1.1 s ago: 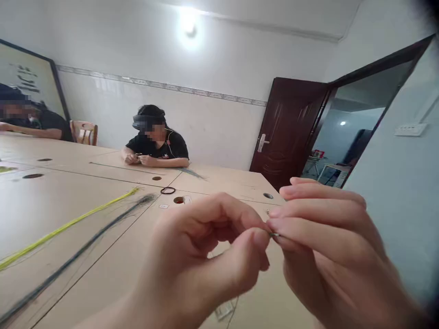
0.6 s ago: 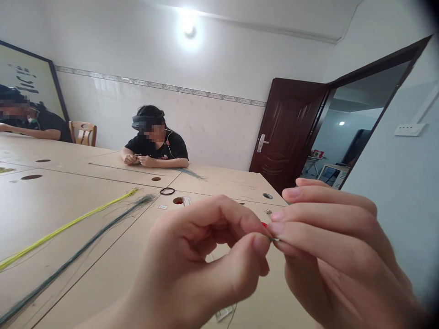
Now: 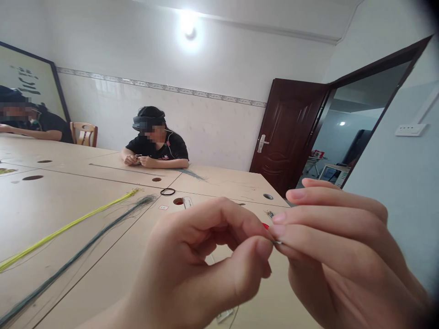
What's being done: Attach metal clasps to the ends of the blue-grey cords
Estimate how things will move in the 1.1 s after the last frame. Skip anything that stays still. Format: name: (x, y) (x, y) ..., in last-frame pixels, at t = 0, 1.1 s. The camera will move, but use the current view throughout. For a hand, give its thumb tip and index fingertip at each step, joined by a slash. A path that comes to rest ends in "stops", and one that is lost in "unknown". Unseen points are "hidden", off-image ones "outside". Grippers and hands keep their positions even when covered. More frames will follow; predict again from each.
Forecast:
left hand: (267, 245)/(277, 256) (255, 238)/(269, 245)
right hand: (281, 247)/(286, 245) (275, 243)/(277, 243)

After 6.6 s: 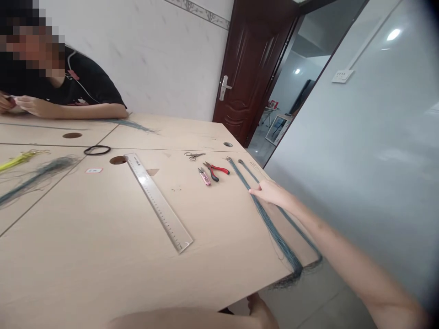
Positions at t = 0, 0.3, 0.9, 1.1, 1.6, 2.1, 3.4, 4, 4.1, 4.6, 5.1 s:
blue-grey cord with metal hook: hidden hidden hidden hidden hidden hidden hidden (102, 244) (109, 263) hidden hidden
right hand: (251, 194)/(259, 197) (258, 209)/(264, 211) (278, 242)/(284, 243) (282, 246)/(285, 247) (255, 248)/(258, 235) (152, 208)/(155, 212) (59, 203)/(66, 198) (151, 257)/(141, 248) (160, 289)/(147, 271) outside (202, 223)/(201, 221)

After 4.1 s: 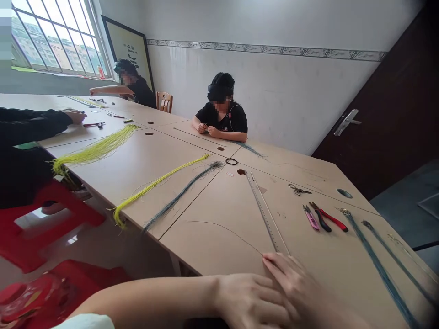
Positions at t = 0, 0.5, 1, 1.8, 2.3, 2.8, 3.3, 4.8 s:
blue-grey cord with metal hook: (240, 237) hidden hidden (397, 230) (384, 226) (427, 197) outside (422, 194)
left hand: outside outside/(270, 283) outside/(267, 322) (423, 139)/(419, 171) (414, 185)/(418, 209) (427, 198)/(420, 210) outside (420, 198)/(421, 213)
right hand: (271, 285)/(261, 263) outside (373, 268)/(371, 265) outside (427, 192)/(433, 199) outside outside (436, 207)/(434, 201)

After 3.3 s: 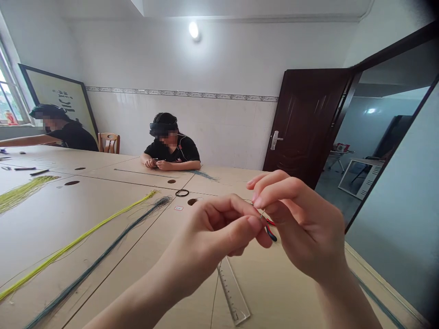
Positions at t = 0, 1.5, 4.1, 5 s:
clear plastic ruler: (231, 286) (231, 286) (327, 214) hidden
blue-grey cord with metal hook: (263, 218) (250, 205) (135, 293) (248, 216)
left hand: (263, 215)/(264, 234) (249, 210)/(251, 224) (200, 180)/(197, 202) (251, 217)/(259, 234)
right hand: (266, 200)/(258, 211) (261, 214)/(255, 210) (313, 276)/(270, 248) unknown

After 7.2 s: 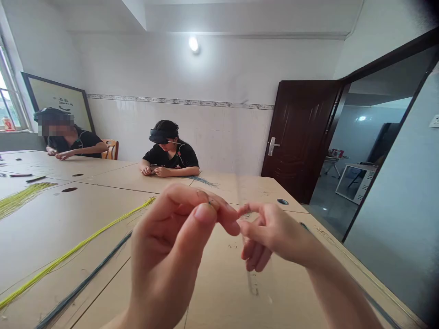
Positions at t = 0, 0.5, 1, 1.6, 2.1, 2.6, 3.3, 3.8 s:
clear plastic ruler: (248, 210) (237, 245) (218, 298) stops
blue-grey cord with metal hook: (208, 201) (209, 201) (242, 215) (253, 221) (254, 222) (259, 230) (264, 240) (248, 259)
left hand: (210, 197)/(217, 213) (210, 202)/(213, 216) (241, 218)/(245, 234) (244, 225)/(250, 234) (252, 222)/(252, 239) (249, 229)/(257, 241) (259, 232)/(258, 251) (226, 220)/(243, 242)

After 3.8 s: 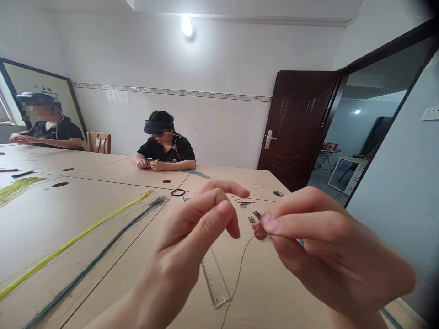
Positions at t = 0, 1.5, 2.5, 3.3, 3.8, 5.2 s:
blue-grey cord with metal hook: (246, 249) (264, 241) (258, 242) (270, 238) stops
left hand: (222, 210)/(241, 232) (259, 225)/(256, 238) (249, 230)/(266, 231) (259, 237)/(270, 250) (257, 239)/(270, 256) (255, 243)/(267, 256)
right hand: (270, 234)/(267, 237) (272, 233)/(278, 249) (273, 231)/(278, 247) (272, 236)/(280, 251) (274, 236)/(277, 249) (272, 238)/(279, 255)

